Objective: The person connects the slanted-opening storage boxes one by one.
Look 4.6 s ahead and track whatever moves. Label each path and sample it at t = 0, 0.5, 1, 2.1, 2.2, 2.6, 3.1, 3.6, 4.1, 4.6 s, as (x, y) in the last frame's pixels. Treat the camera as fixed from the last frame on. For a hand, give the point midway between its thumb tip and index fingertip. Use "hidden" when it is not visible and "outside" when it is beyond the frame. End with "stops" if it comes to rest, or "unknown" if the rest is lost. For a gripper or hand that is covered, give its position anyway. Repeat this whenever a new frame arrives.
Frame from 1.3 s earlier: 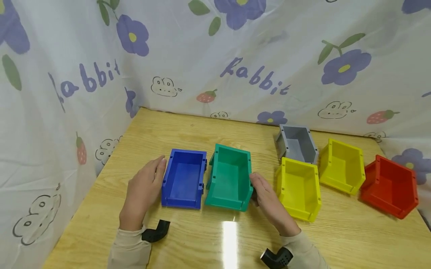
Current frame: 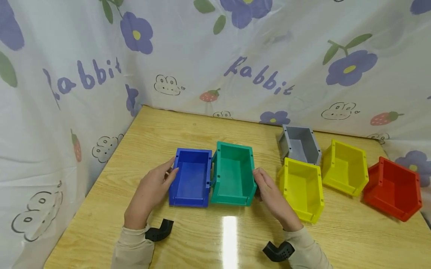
blue storage box: (191, 178) (194, 179) (194, 179) (208, 181) (209, 181) (209, 180) (203, 180) (197, 181) (199, 186) (202, 185)
green storage box: (234, 173) (236, 173) (237, 175) (249, 180) (250, 180) (250, 179) (244, 182) (237, 186) stops
left hand: (172, 163) (175, 164) (176, 164) (191, 166) (192, 164) (201, 160) (227, 161) (222, 163) (221, 168) (221, 167)
right hand: (245, 174) (248, 175) (248, 175) (262, 175) (262, 174) (264, 175) (257, 178) (251, 182) stops

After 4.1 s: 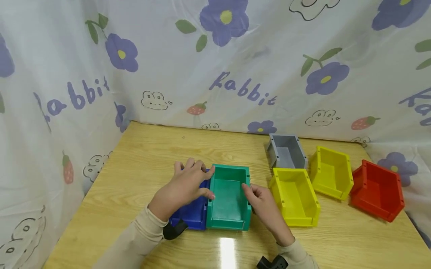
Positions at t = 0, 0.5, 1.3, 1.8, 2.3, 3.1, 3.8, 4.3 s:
blue storage box: (189, 200) (192, 200) (191, 203) (186, 203) (191, 198) (195, 197) stops
green storage box: (230, 197) (229, 198) (230, 200) (226, 205) (230, 202) (233, 199) stops
yellow storage box: (294, 197) (294, 197) (294, 197) (294, 197) (294, 197) (278, 195) stops
right hand: (241, 192) (240, 193) (241, 195) (236, 198) (303, 183) (284, 181) (286, 187) (283, 184)

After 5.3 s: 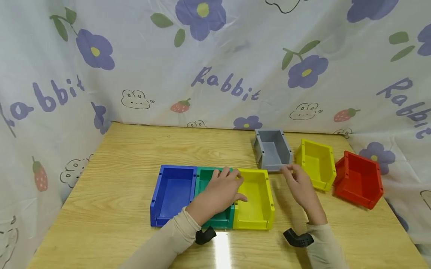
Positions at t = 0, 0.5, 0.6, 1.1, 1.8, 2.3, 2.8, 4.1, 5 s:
blue storage box: (174, 195) (159, 190) (157, 189) (154, 186) (148, 184) stops
green storage box: (215, 197) (198, 192) (198, 192) (193, 188) (188, 185) stops
yellow storage box: (253, 199) (236, 193) (234, 193) (232, 191) (227, 186) stops
gray storage box: (273, 149) (273, 149) (271, 152) (269, 181) (271, 178) (268, 180) (267, 185) (263, 187) (263, 187)
yellow storage box: (316, 164) (316, 164) (316, 164) (316, 164) (316, 164) (316, 164) (316, 164) (316, 165) (299, 180)
left hand: (239, 190) (222, 177) (221, 178) (217, 175) (212, 170) (212, 171) (238, 168) (234, 176) (232, 175)
right hand: (271, 169) (278, 152) (280, 153) (272, 167) (270, 161) (270, 170) (272, 176) (322, 164) (299, 168)

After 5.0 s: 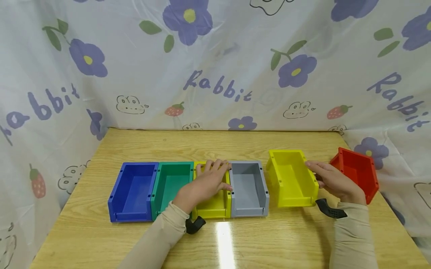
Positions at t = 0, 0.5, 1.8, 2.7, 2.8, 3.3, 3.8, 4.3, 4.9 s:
yellow storage box: (292, 178) (288, 181) (275, 186) stops
red storage box: (356, 173) (356, 173) hidden (315, 181) stops
left hand: (227, 175) (227, 175) (256, 174) stops

